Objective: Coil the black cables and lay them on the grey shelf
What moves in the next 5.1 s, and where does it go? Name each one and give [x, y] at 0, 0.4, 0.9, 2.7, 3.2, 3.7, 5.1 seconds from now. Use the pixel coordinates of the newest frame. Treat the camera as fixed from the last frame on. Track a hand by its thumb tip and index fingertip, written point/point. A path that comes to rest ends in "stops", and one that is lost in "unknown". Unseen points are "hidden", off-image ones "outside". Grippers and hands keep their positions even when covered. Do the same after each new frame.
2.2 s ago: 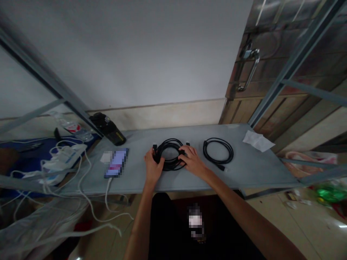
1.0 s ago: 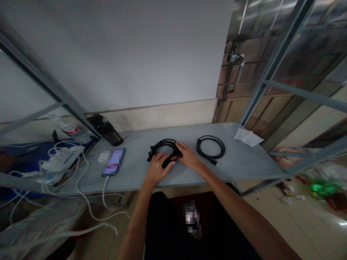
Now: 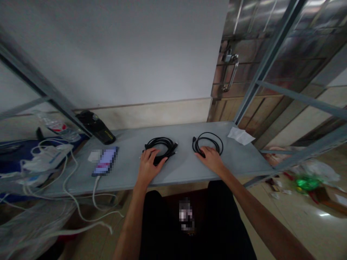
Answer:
black HDMI cable: [208, 144] [209, 144] [208, 143] [146, 134] [157, 136] [207, 138] [185, 143]
left hand: [165, 158]/[161, 151] [166, 159]/[163, 152] [196, 152]/[196, 151] [47, 124]/[49, 125] unknown
right hand: [196, 153]/[200, 154] [197, 153]/[200, 154] [199, 152]/[200, 151] [211, 143]/[224, 145] [232, 140]/[226, 144] unknown

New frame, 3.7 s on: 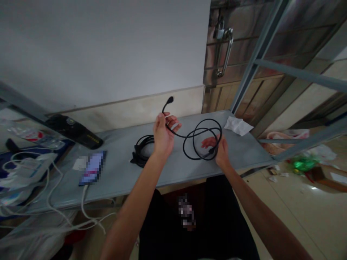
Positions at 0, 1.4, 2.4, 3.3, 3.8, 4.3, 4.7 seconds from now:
black HDMI cable: [198, 136] [175, 143] [151, 143] [164, 138] [166, 140] stops
left hand: [162, 109]/[167, 115] [167, 136]/[168, 135] [141, 148]/[135, 141] [159, 139]/[152, 134] [164, 135]/[163, 129] [162, 135]/[160, 129] [160, 134]/[158, 128]

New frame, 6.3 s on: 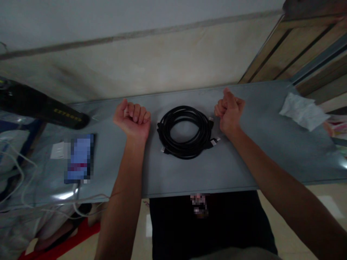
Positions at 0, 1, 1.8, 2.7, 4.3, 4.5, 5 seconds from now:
black HDMI cable: [184, 129] [184, 129] [218, 130] [273, 112] [175, 124] [168, 134] [174, 123]
black HDMI cable: hidden hidden [218, 135] [262, 127] hidden hidden hidden
bundle of coiled black cables: [185, 134] [185, 134] [216, 135] [257, 129] [262, 130] stops
left hand: [125, 93]/[130, 116] [127, 94]/[131, 117] [125, 101]/[127, 121] [126, 98]/[128, 120] [149, 105]/[180, 108] [154, 104]/[175, 107] [143, 97]/[167, 98]
right hand: [228, 87]/[229, 109] [221, 94]/[225, 114] [214, 161]/[219, 147] [274, 132]/[268, 125] [170, 132]/[179, 125] [155, 155]/[163, 138] [159, 149]/[164, 140]

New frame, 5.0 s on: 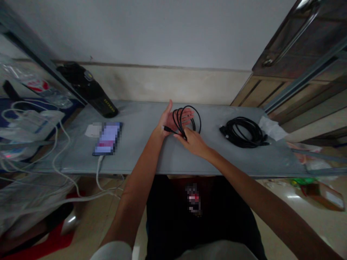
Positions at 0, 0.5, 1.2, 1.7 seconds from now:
black HDMI cable: [185, 121] [193, 115] [222, 95] [236, 108]
left hand: [170, 100]/[184, 104] [181, 108]/[188, 106] [155, 105]/[159, 100] [154, 106]/[157, 100]
right hand: [174, 136]/[177, 132] [179, 117]/[181, 112] unknown

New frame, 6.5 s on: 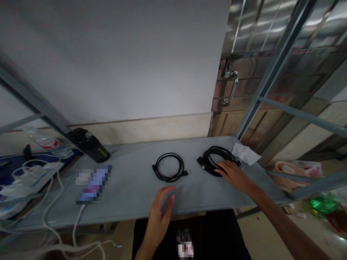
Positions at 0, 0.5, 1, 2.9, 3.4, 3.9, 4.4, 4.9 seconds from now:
black HDMI cable: [219, 159] [245, 131] [272, 148] [228, 127] [165, 195] [199, 196] [188, 191] [161, 197]
right hand: [217, 169]/[217, 171] [253, 123]/[252, 140] [293, 176]/[268, 186] [242, 134]/[243, 142] [204, 193]/[195, 197] [322, 164]/[304, 172] unknown

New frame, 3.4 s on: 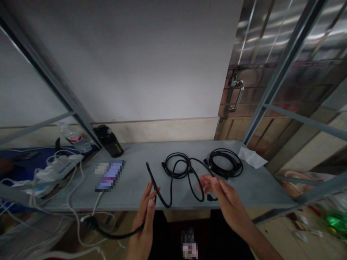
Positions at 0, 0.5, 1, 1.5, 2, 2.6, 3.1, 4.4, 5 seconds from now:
black HDMI cable: [176, 184] [207, 187] [196, 184] [173, 185] [169, 181] [180, 167] [179, 156] [180, 162] [178, 162]
left hand: [154, 201]/[158, 190] [128, 179]/[130, 171] [148, 182]/[151, 176] [166, 182]/[171, 180] [174, 166]/[177, 168] [177, 156]/[176, 159] [176, 154]/[179, 157] [172, 162]/[169, 151] [186, 174]/[181, 174]
right hand: [212, 181]/[204, 186] [320, 160]/[306, 170] unknown

